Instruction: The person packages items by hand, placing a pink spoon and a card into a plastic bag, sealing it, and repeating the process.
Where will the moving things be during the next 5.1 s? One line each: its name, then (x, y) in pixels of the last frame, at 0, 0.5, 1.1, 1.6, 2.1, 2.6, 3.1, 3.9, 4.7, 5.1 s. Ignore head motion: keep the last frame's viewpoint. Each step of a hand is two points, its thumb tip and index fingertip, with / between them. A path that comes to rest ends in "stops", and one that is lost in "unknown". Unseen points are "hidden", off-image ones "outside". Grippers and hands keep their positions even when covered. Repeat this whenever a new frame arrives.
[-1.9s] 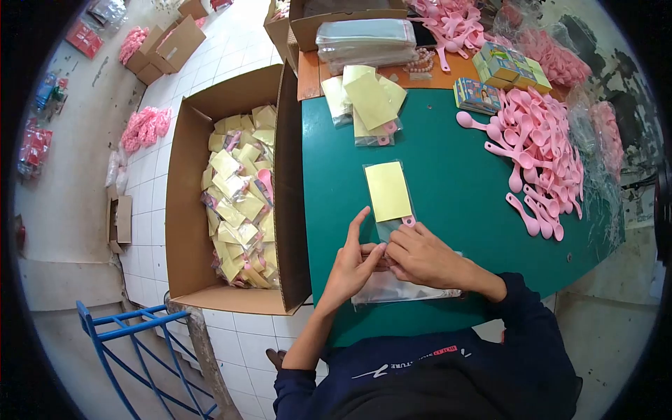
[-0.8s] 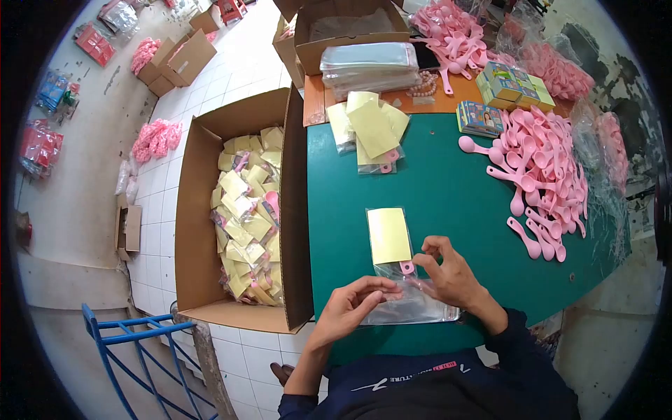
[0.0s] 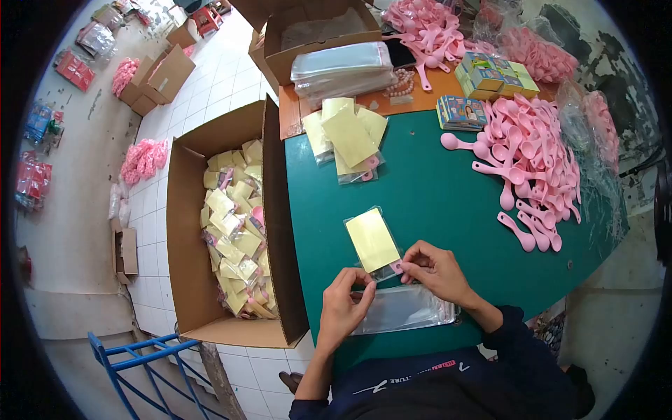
clear packet with yellow card and pink spoon: (374, 244) (374, 241) (375, 196) (327, 189) stops
pink plastic spoon: (463, 145) (463, 145) (463, 145) (481, 184) (444, 279) (441, 255) (415, 275) (374, 290) (375, 277) (396, 280)
clear plastic bag: hidden hidden (392, 306) (409, 302) (402, 306) (394, 299) (395, 279) (382, 257) (384, 278) (399, 284)
picture card with yellow back: hidden hidden hidden hidden hidden hidden hidden (462, 110) (435, 222) (418, 257)
left hand: (373, 283)/(368, 281) (369, 278)/(360, 272) (372, 248)/(359, 205) (415, 291)/(414, 271) (408, 285)/(402, 279) (395, 278)/(389, 264) (390, 264)/(401, 246) (370, 256)/(393, 262) (382, 248)/(396, 250) (406, 258)/(410, 258)
right hand: (402, 266)/(405, 264) (397, 263)/(401, 255) (419, 225)/(412, 197) (491, 185)/(489, 175) (471, 277)/(461, 271) (478, 237)/(473, 228) (436, 255)/(443, 238) (473, 101)/(484, 97) (458, 207)/(459, 198) (430, 262)/(434, 243)

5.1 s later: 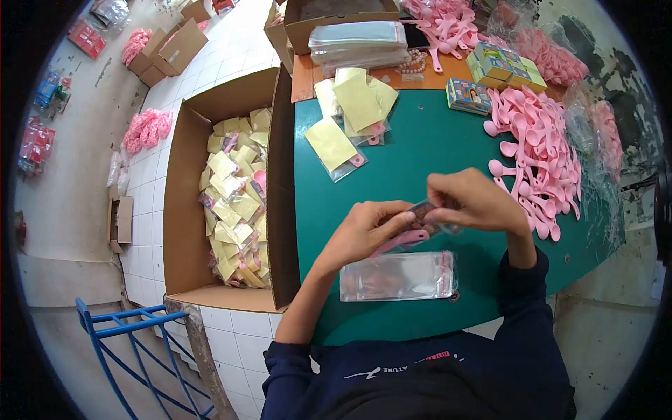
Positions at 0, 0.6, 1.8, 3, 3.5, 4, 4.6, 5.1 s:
pink plastic spoon: (397, 240) (406, 212) hidden (408, 202) (419, 201) stops
clear plastic bag: (404, 231) (414, 206) (392, 175) (394, 183) stops
picture card with yellow back: (422, 215) (406, 204) (394, 166) (392, 173) (397, 174) (397, 175) stops
left hand: (409, 215)/(413, 219) (387, 216)/(377, 169) (379, 216)/(377, 183) (387, 221)/(400, 193) (391, 228)/(416, 207) (392, 224)/(389, 215) (390, 215)/(383, 213) (387, 215)/(381, 207)
right hand: (433, 220)/(438, 202) (430, 202)/(437, 191) (394, 221)/(393, 208) (442, 251)/(444, 242) (441, 225)/(439, 192) (424, 213)/(428, 205) (420, 198)/(424, 198) (419, 198)/(426, 196)

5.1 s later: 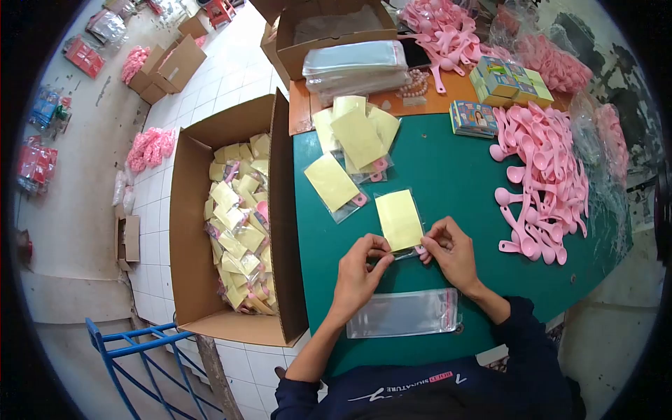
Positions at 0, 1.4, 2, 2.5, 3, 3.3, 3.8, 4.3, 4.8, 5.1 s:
pink plastic spoon: (420, 250) (399, 227) hidden hidden hidden hidden hidden hidden hidden hidden
clear plastic bag: (400, 224) (380, 194) (355, 144) (351, 168) stops
picture card with yellow back: (399, 219) (379, 191) (353, 139) (349, 165) stops
pink plastic spoon: hidden hidden hidden hidden hidden hidden hidden (517, 179) (469, 250) (439, 266)
clear plastic bag: hidden (406, 313) (406, 313) (406, 313) (406, 313) (406, 313) (425, 311) (410, 306) (407, 282) (404, 273)
left hand: (391, 258)/(385, 249) (371, 237)/(364, 202) (372, 178)/(357, 134) (405, 307)/(405, 277) (354, 326)/(344, 304) (353, 317)/(348, 297) (430, 321)/(433, 294) (418, 304)/(420, 291) (409, 285)/(402, 265) (408, 281)/(406, 255)
right hand: (423, 238)/(430, 236) (427, 241)/(421, 224) (512, 206)/(508, 189) (513, 211)/(512, 194) (506, 137)/(507, 119) (515, 172)/(515, 152) (518, 192)/(523, 185) (519, 184)/(516, 170) (485, 228)/(484, 214) (461, 246)/(459, 227)

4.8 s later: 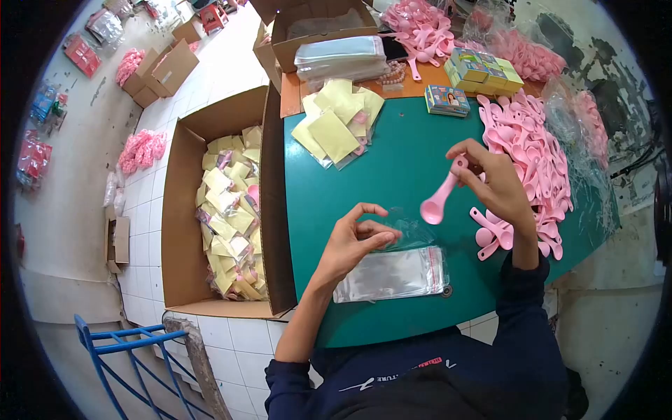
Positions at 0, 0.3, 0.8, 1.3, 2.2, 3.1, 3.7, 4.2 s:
pink plastic spoon: (444, 191) (416, 199) (384, 233) (357, 235) (377, 239) (386, 244) (397, 222) (403, 210)
clear plastic bag: (391, 239) (388, 230) (390, 223) (377, 211) (387, 227) (400, 230) (400, 211) (406, 199)
picture card with yellow back: hidden hidden hidden (446, 97) (430, 205) (410, 220) (395, 207) (398, 195)
left hand: (392, 233)/(384, 216) (390, 227)/(387, 207) (379, 202)/(394, 206) (351, 192)/(375, 194) (385, 199)/(396, 207) (401, 217)/(403, 204) (373, 227)/(372, 187) (374, 220)/(364, 180)
right hand: (456, 169)/(454, 158) (434, 178)/(430, 162) (413, 204)/(408, 181) (460, 91)/(471, 91) (454, 201)/(453, 189) (420, 224)/(421, 210) (419, 199)/(423, 194) (425, 190)/(426, 184)

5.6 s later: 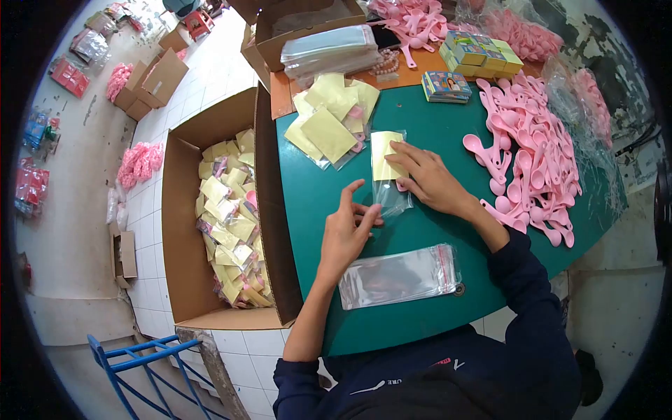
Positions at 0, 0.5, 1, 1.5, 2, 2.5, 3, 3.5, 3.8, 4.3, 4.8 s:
pink plastic spoon: (401, 186) hidden hidden hidden (394, 200) (406, 193) (409, 193) (410, 202) (409, 200) (410, 203) (416, 193)
picture card with yellow back: (386, 154) (387, 157) (387, 158) (385, 168) (385, 168) (390, 165) (391, 167) (391, 174) (391, 174) (390, 176) (393, 162)
left hand: (382, 213)/(363, 183) (378, 217)/(364, 185) (362, 206)/(363, 184) (367, 214)/(363, 188) (367, 210)/(377, 206) (378, 216)/(377, 201) (381, 215)/(378, 202) (386, 212)/(378, 209) (383, 203)/(373, 198) (383, 208)/(374, 191) (385, 195)/(379, 164)
right hand: (400, 182)/(391, 160) (391, 209)/(389, 192) (381, 227)/(382, 214) (377, 235)/(377, 230) (516, 102)/(516, 89) (413, 207)/(415, 197) (418, 202)/(420, 197) (416, 193)/(418, 195) (415, 189)/(420, 187) (415, 192)/(410, 172) (424, 183)/(417, 155)

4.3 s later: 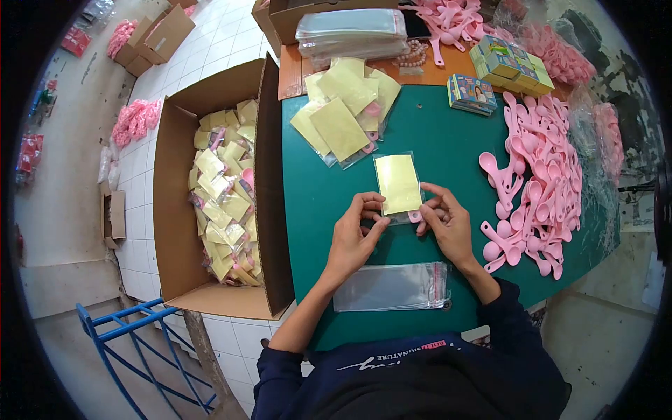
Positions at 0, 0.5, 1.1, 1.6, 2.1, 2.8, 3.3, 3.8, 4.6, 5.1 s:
pink plastic spoon: (415, 216) (424, 211) (408, 145) stops
clear plastic bag: (399, 188) (407, 177) (401, 119) stops
picture card with yellow back: (399, 184) (406, 173) (402, 114) stops
pink plastic spoon: (496, 176) (496, 176) (489, 187) (461, 269) (456, 239) (394, 247) (374, 234) (378, 239) (390, 231) (399, 258)
clear plastic bag: (391, 287) (391, 287) (403, 283) (395, 283) (390, 266) (404, 245) (398, 218) (403, 214) (407, 223) (409, 249)
picture card with yellow back: hidden hidden hidden hidden hidden hidden (471, 89) (480, 87) (450, 212) (412, 236)
left hand: (387, 220)/(381, 201) (393, 213)/(393, 180) (416, 273)/(417, 259) (404, 268)/(398, 257) (398, 258)/(396, 230) (402, 213)/(415, 212) (377, 204)/(394, 203) (384, 197)/(401, 198) (410, 200)/(417, 201) (405, 253)/(400, 189)
right hand: (422, 208)/(421, 186) (435, 205)/(433, 173) (505, 207)/(509, 193) (485, 256)/(489, 247) (499, 233)/(509, 213) (431, 226)/(429, 213) (486, 89)/(495, 88) (503, 86)/(506, 80) (483, 207)/(473, 192) (440, 238)/(444, 224)

